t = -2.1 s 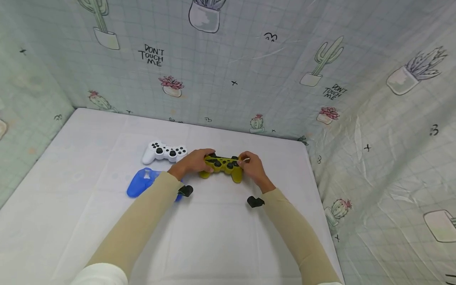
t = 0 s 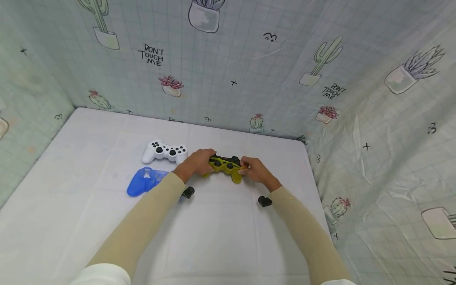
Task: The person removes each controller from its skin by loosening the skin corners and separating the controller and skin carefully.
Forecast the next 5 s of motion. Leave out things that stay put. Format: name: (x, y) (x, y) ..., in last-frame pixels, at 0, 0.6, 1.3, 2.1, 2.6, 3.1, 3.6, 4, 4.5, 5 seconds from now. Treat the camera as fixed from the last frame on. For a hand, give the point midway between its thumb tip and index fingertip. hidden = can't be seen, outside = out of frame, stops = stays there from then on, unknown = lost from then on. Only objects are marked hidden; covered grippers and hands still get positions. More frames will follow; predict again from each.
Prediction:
right hand: (240, 170) (238, 169) (230, 162) (230, 160) (230, 161) (230, 165) (229, 173) (228, 173) (221, 162) (219, 164)

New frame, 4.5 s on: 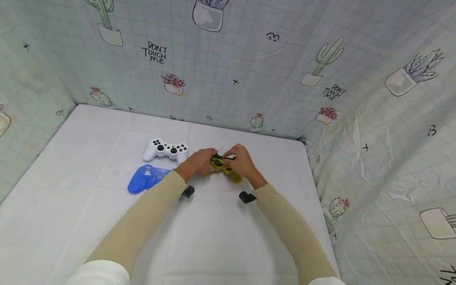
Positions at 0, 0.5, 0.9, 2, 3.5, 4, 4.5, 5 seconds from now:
left hand: (213, 160) (213, 160) (213, 160) (214, 160) (209, 162) (209, 164) stops
right hand: (222, 162) (220, 162) (219, 162) (224, 176) (238, 174) (237, 169) (238, 174) (237, 169)

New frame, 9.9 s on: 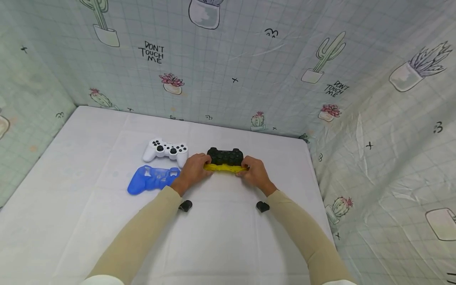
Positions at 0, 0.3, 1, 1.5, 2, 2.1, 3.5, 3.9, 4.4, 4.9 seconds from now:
right hand: (238, 171) (239, 171) (239, 173) (237, 173) (237, 171) (237, 171) (236, 172) (236, 172) (232, 173) (229, 163)

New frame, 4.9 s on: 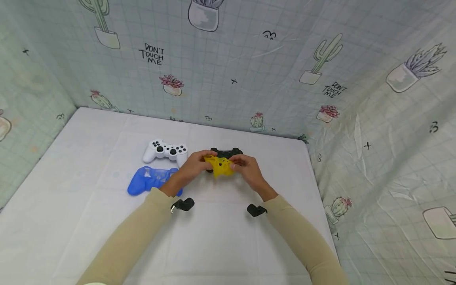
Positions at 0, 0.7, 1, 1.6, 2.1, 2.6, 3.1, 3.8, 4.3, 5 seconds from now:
yellow silicone controller skin: (221, 165) (223, 166) (226, 171) (225, 173) (224, 177) (227, 178) (228, 175) (227, 171) (227, 172) (227, 176)
left hand: (212, 161) (209, 158) (209, 161) (211, 161) (214, 160) (216, 180) (215, 176) (212, 168) stops
right hand: (228, 163) (231, 160) (231, 167) (234, 165) (232, 168) (236, 168) (236, 168) (240, 163) (243, 167) (243, 170)

